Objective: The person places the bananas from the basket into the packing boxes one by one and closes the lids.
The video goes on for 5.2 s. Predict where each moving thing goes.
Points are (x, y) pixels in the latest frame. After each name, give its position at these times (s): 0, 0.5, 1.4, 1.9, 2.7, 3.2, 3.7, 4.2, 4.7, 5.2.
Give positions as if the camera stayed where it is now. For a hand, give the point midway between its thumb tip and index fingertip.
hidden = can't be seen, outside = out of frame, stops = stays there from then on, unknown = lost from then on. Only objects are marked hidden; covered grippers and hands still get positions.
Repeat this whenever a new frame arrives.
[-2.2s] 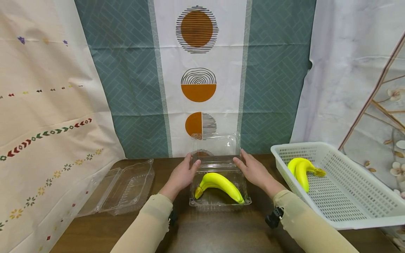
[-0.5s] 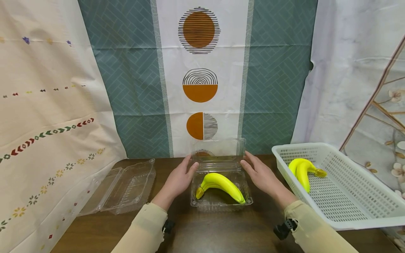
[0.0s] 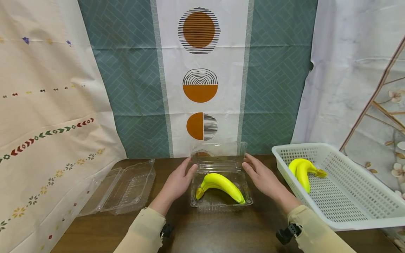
clear plastic clamshell box: (220, 179) (221, 180) (221, 182) (221, 186) stops
left hand: (191, 162) (192, 166) (192, 171) (193, 171) (193, 179) (194, 183) (196, 186) (196, 188) unknown
right hand: (243, 160) (244, 162) (246, 166) (247, 169) (247, 176) (246, 181) (246, 185) (245, 186) stops

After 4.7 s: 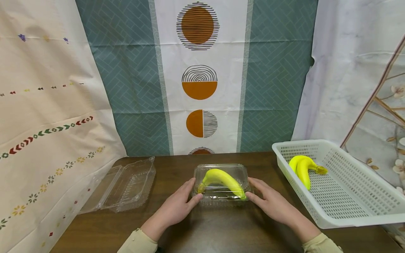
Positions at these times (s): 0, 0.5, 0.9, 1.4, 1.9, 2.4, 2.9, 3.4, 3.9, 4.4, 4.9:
right hand: (245, 185) (245, 186) (246, 186) (247, 190) (247, 198) stops

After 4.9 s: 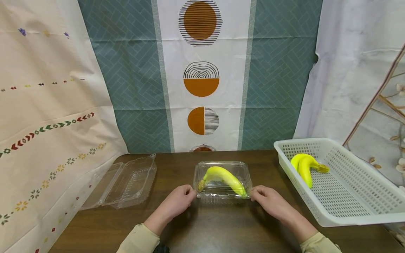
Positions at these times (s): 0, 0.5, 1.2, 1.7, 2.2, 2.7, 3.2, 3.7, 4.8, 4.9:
yellow banana: (222, 174) (222, 174) (222, 174) (222, 174) (222, 174) (222, 174) (222, 174) (222, 174) (228, 169) (228, 168)
left hand: (192, 197) (192, 192) (192, 184) (192, 180) (198, 181) (202, 183) (202, 184) unknown
right hand: (249, 197) (249, 195) (250, 187) (249, 182) (242, 183) (240, 185) unknown

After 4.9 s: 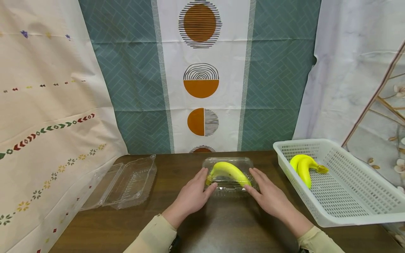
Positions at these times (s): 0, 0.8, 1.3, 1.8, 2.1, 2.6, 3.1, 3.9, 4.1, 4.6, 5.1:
clear plastic clamshell box: (228, 176) (233, 171) (235, 167) (238, 165) (238, 164) (239, 163) (241, 161) (243, 159) stops
yellow banana: (228, 169) (233, 165) (235, 162) (237, 159) (238, 158) (239, 156) (241, 154) (243, 152) stops
right hand: (246, 177) (250, 171) (252, 168) (253, 165) (254, 164) (256, 162) (257, 160) (259, 157) stops

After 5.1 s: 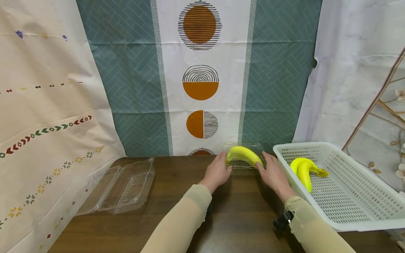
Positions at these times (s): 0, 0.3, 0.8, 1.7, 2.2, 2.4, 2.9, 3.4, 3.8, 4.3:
left hand: (227, 159) (227, 159) (227, 159) (224, 159) (217, 159) (214, 160) (207, 163) (200, 164) (191, 164) (177, 165)

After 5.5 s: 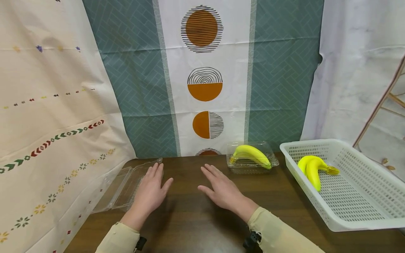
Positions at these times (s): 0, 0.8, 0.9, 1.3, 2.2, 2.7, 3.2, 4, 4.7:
clear plastic clamshell box: (130, 186) (130, 186) (130, 186) (130, 186) (133, 187) (135, 186) (142, 182) (148, 182) (153, 182)
left hand: (164, 172) (156, 177) (155, 177) (154, 179) (159, 187) (160, 189) (163, 191) (170, 196) (175, 199)

